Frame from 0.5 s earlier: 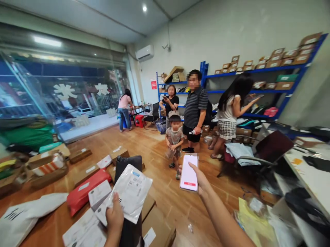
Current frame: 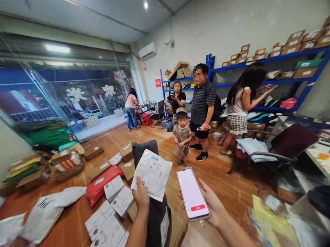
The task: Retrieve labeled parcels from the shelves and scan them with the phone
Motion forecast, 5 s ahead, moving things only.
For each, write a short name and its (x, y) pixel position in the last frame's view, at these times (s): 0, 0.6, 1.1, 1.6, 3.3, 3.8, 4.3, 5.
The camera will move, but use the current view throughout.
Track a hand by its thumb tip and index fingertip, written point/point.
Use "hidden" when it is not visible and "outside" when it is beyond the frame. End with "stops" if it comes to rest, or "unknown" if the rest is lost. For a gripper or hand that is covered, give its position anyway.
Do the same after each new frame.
smartphone: (192, 194) (179, 195) (183, 172) (193, 130) (153, 111) (150, 106) (146, 105) (146, 100)
small white mailer parcel: (152, 174) (149, 176) (158, 164) (173, 133) hidden (138, 110) (138, 106) (142, 102)
large black plastic parcel: (154, 202) (150, 193) (161, 181) (180, 141) hidden (139, 110) (139, 107) (143, 102)
left hand: (137, 176)/(141, 175) (133, 182)/(133, 180) (148, 166)/(143, 167) (169, 134)/(165, 137) unknown
right hand: (195, 179)/(185, 183) (186, 182)/(169, 184) (189, 163)/(175, 164) (194, 127)/(188, 128) (154, 110)/(152, 110) (151, 105)/(149, 105) (147, 104)/(145, 104) (147, 99)/(145, 100)

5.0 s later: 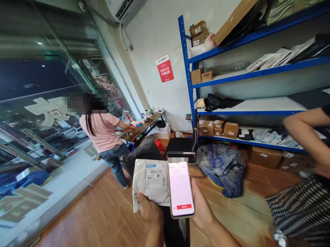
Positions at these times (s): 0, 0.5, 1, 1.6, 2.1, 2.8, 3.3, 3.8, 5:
smartphone: (180, 188) (163, 155) (145, 139) (140, 130) (160, 130) (142, 128) (142, 128) (150, 125) (144, 117)
small white mailer parcel: (152, 183) (145, 156) (133, 138) (129, 130) (131, 129) (131, 128) (132, 129) hidden (136, 118)
large black plastic parcel: (157, 192) (153, 162) (136, 141) (132, 133) (134, 133) (133, 131) (134, 130) hidden (138, 119)
left hand: (139, 191)/(146, 188) (140, 162)/(145, 162) (127, 139)/(131, 141) (123, 131)/(123, 132) (124, 129)/(123, 130) (124, 129)/(123, 130) (125, 129)/(125, 132) unknown
right hand: (190, 175)/(174, 177) (170, 145)/(161, 147) (146, 132)/(145, 132) (139, 125)/(141, 124) (157, 123)/(156, 124) (137, 127)/(143, 122) (137, 129)/(142, 123) (142, 126)/(148, 119) (141, 116)/(144, 113)

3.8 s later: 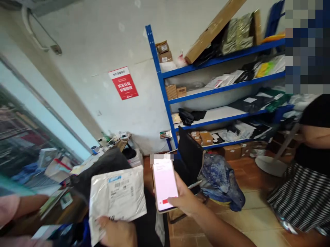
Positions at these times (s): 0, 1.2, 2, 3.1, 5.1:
smartphone: (165, 184) (131, 170) (122, 165) (109, 179) (104, 161)
small white mailer parcel: hidden (105, 175) (95, 180) (75, 193) hidden
large black plastic parcel: hidden (111, 176) (101, 181) (76, 196) hidden
right hand: (166, 206)/(164, 172) (128, 167)/(127, 157) (121, 156)/(120, 154) (103, 168)/(105, 168) unknown

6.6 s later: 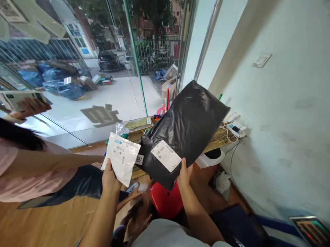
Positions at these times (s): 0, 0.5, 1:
small white mailer parcel: (122, 158) (139, 158) (177, 170)
large black plastic parcel: (183, 134) (203, 131) hidden
left hand: (110, 159)/(115, 152) (129, 157)/(135, 151) (164, 162)/(159, 163)
right hand: (183, 159)/(186, 154) (196, 158)/(200, 154) unknown

